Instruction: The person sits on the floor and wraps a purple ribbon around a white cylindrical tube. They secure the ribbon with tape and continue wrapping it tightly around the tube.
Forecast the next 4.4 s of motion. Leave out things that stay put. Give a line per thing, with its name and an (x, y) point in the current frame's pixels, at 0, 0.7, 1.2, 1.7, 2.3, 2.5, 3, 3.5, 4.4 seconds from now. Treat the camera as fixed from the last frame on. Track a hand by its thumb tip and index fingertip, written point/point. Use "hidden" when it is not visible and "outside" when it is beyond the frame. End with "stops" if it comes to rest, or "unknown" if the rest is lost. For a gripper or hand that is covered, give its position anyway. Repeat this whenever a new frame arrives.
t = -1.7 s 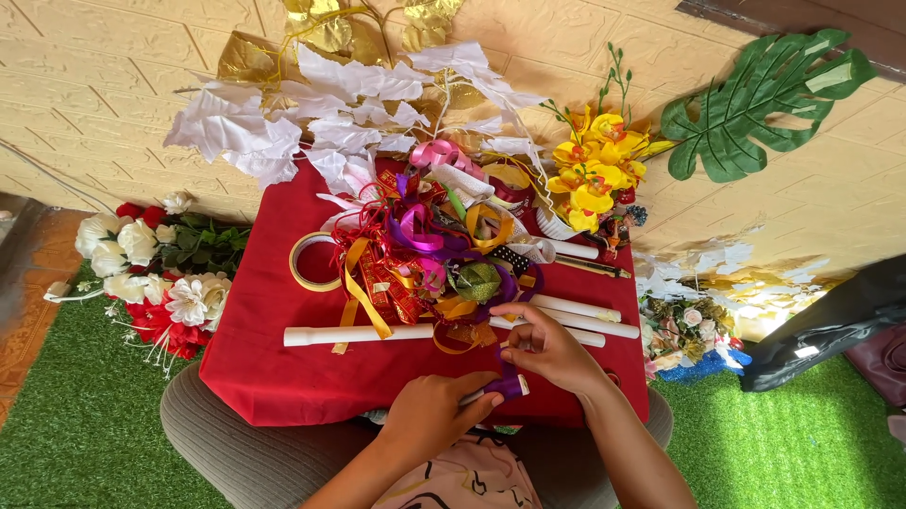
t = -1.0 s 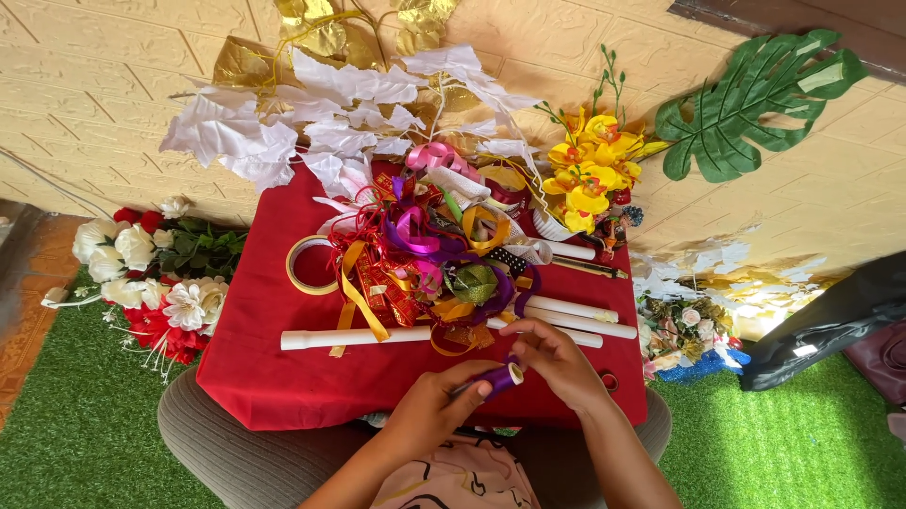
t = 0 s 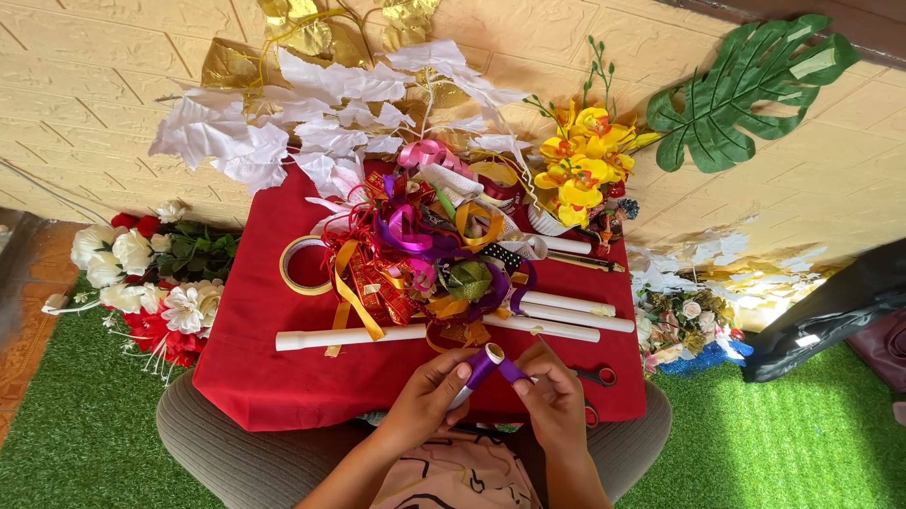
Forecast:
short white tube with teal end: (463, 392) (460, 401) (468, 402) (483, 404) (486, 404) (481, 407) (483, 400) (489, 405) (484, 420)
purple satin ribbon: (488, 366) (484, 363) (491, 361) (499, 367) (499, 389) stops
left hand: (467, 368)/(491, 356) (457, 358)/(487, 392) (464, 356)/(496, 389) (487, 375)/(498, 386) (510, 403)/(485, 392) (509, 405)/(489, 387) (483, 394)/(507, 384) (487, 393)/(507, 407) (483, 385)/(505, 415)
right hand: (519, 381)/(517, 384) (523, 375)/(528, 383) (532, 373)/(540, 380) (530, 373)/(538, 383) (518, 386)/(530, 392) (517, 387)/(530, 395) (515, 383)/(522, 383) (510, 392)/(514, 388) (518, 381)/(514, 383)

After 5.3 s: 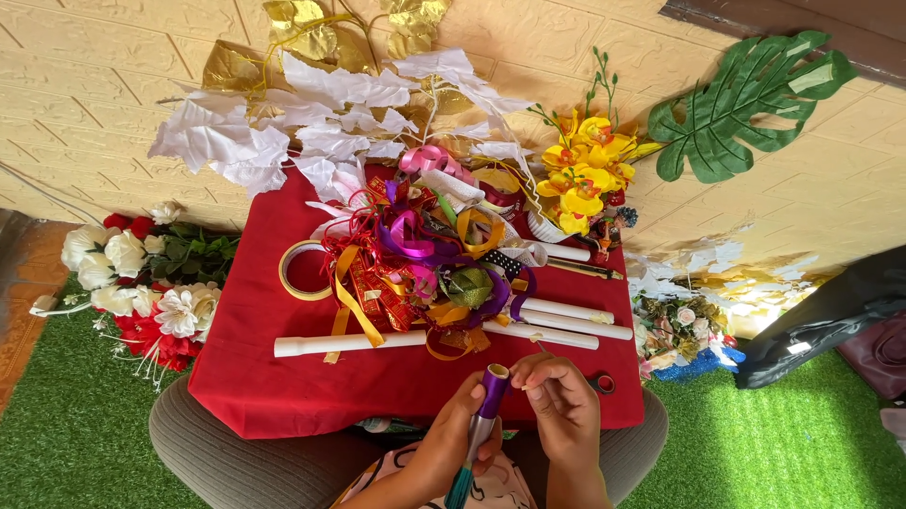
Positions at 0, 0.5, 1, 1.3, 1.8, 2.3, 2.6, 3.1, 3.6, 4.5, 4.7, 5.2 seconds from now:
short white tube with teal end: (480, 430) (468, 423) (477, 425) (477, 426) (479, 426) (475, 424) (477, 426) (485, 404) (471, 400) (466, 391) (466, 391) (474, 395)
purple satin ribbon: (493, 393) (481, 385) (493, 388) (493, 388) (496, 390) (492, 386) (494, 387) (495, 388) (485, 382) (470, 378) (470, 377) (481, 384)
left hand: (484, 383)/(510, 395) (470, 378)/(496, 376) (482, 383)/(505, 387) (482, 377)/(509, 385) (486, 385)/(510, 378) (474, 381)/(498, 376) (476, 377)/(503, 373) (495, 396)/(502, 370) (487, 394)/(489, 363) (485, 387)/(474, 382) (477, 380)/(472, 386) (487, 384)/(480, 396)
right hand: (533, 385)/(526, 385) (580, 331)/(576, 330) (572, 339)/(570, 337) (591, 337)/(591, 326) (519, 386)/(523, 378) (527, 384)/(528, 392) (534, 386)/(536, 398) (522, 390)/(529, 400) (513, 397)/(505, 381) (502, 401)/(486, 377) (503, 401)/(486, 375) (513, 385)/(512, 362)

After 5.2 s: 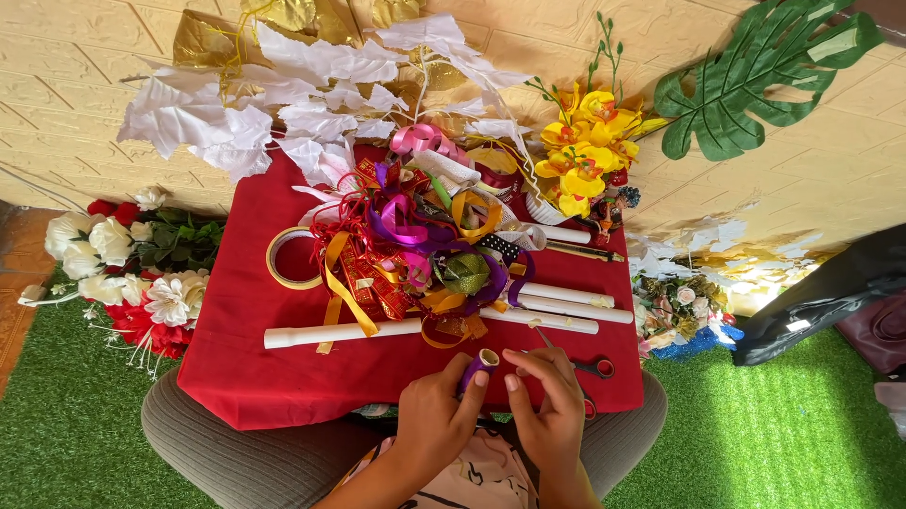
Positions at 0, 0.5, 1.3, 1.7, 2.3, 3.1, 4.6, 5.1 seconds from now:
left hand: (483, 374)/(477, 384) (498, 387)/(481, 388) (485, 394)/(463, 399) (476, 384)/(460, 386) (477, 385)/(461, 394) (488, 394)/(466, 398) (494, 397)/(472, 392) (497, 395)/(466, 398)
right hand: (510, 375)/(509, 352) (505, 377)/(510, 380) (574, 343)/(570, 333) (574, 321)/(570, 313) (571, 323)/(568, 322) (506, 389)/(503, 385) (500, 385)/(495, 370) (502, 378)/(507, 382)

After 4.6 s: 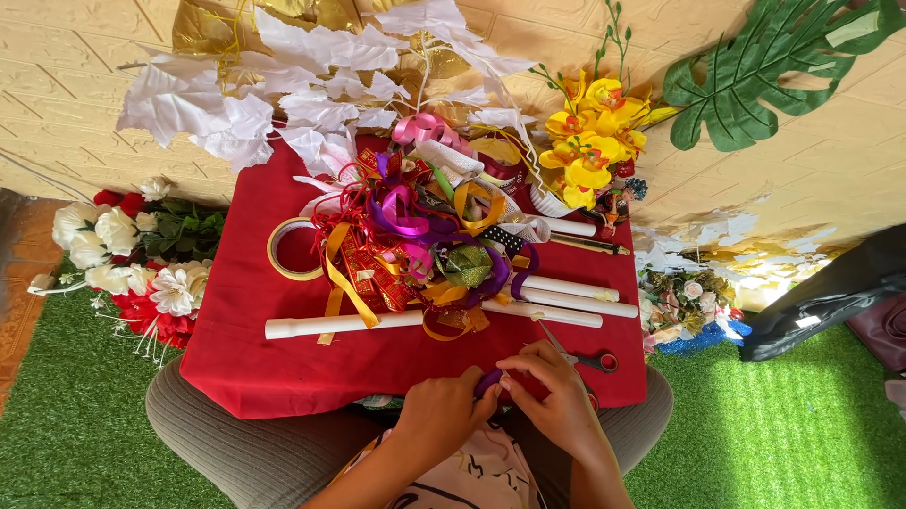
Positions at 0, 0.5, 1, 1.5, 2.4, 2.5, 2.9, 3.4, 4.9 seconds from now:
right hand: (502, 380)/(497, 365) (504, 373)/(509, 376) (519, 371)/(508, 374) (510, 374)/(505, 372) (506, 378)/(512, 380) (508, 373)/(513, 385) (520, 375)/(509, 368) (511, 375)/(510, 378) (522, 378)/(521, 378)

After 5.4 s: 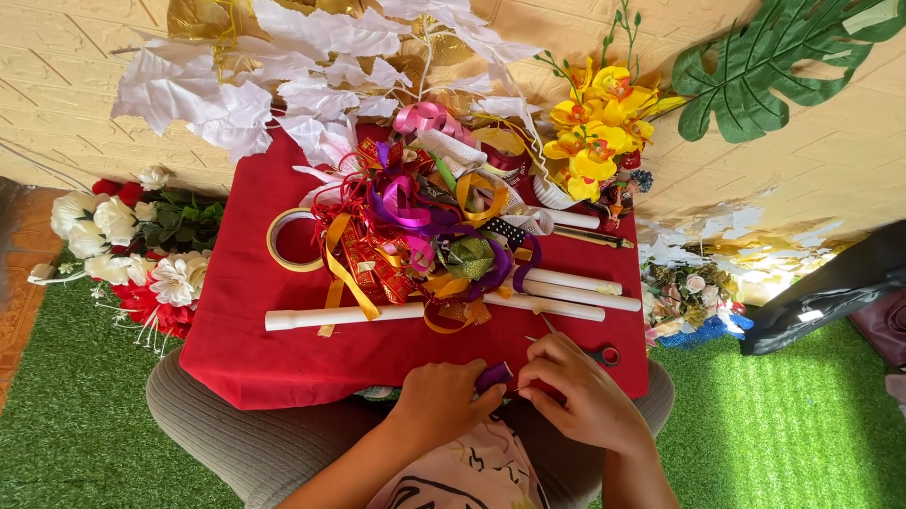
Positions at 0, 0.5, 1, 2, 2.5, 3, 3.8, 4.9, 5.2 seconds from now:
short white tube with teal end: (483, 382) (485, 386) (484, 385) (483, 382) (483, 383) (489, 379) (482, 372) (479, 363) (485, 370)
purple satin ribbon: (493, 376) (493, 381) (492, 379) (491, 375) (492, 376) (496, 370) (490, 365) stops
left hand: (502, 388)/(474, 388) (503, 393)/(477, 389) (503, 390)/(477, 388) (500, 388)/(475, 383) (505, 388)/(476, 382) (506, 380)/(472, 381) (503, 374)/(468, 373) (496, 358)/(481, 379) (487, 353)/(482, 381)
right hand: (519, 391)/(524, 389) (508, 382)/(517, 385) (505, 379)/(514, 380) (506, 373)/(519, 368) (505, 373)/(511, 375) (507, 366)/(516, 371) (510, 351)/(503, 360) (519, 354)/(504, 340) (508, 360)/(506, 353)

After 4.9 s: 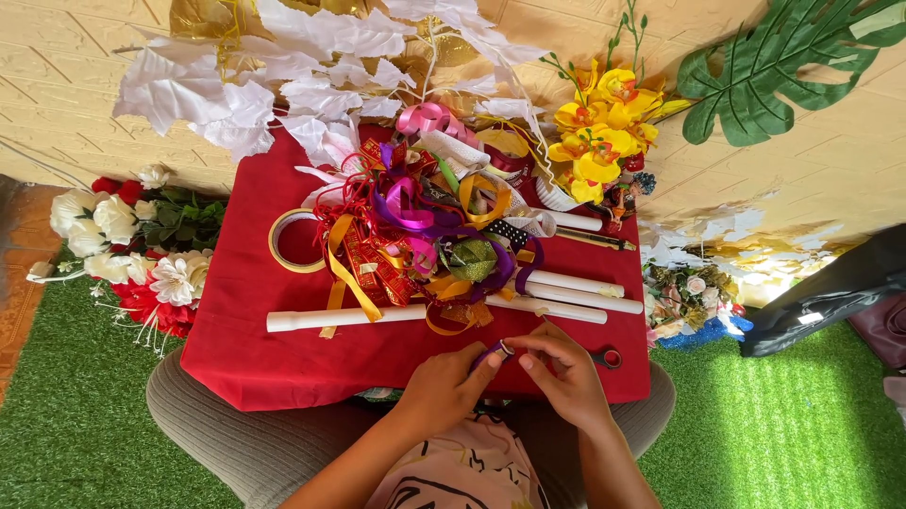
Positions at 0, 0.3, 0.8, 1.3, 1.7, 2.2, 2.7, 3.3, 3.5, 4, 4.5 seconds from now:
short white tube with teal end: (481, 363) (487, 370) (459, 351) (467, 336) (459, 338) (471, 341) (477, 339) (481, 348) (482, 350) (478, 343) (469, 335)
purple satin ribbon: (491, 355) (495, 360) (457, 305) (457, 301) (450, 306) (467, 323) (466, 320) (481, 345) (484, 348) (476, 335) (459, 318)
left hand: (499, 358)/(483, 379) (489, 354)/(484, 382) (447, 314)/(465, 317) (457, 316)/(462, 308) (435, 315)/(466, 303) (450, 332)/(485, 303) (476, 331)/(475, 305) (483, 353)/(489, 314) (484, 359)/(490, 316) (478, 356)/(480, 326) (466, 345)/(471, 328)
right hand: (521, 355)/(507, 340) (510, 360)/(509, 353) (510, 336)/(506, 315) (484, 365)/(484, 328) (467, 372)/(471, 333) (462, 371)/(471, 354) (473, 358)/(494, 346) (480, 361)/(491, 341) (481, 360)/(491, 347) (471, 363)/(487, 329) (471, 361)/(476, 336)

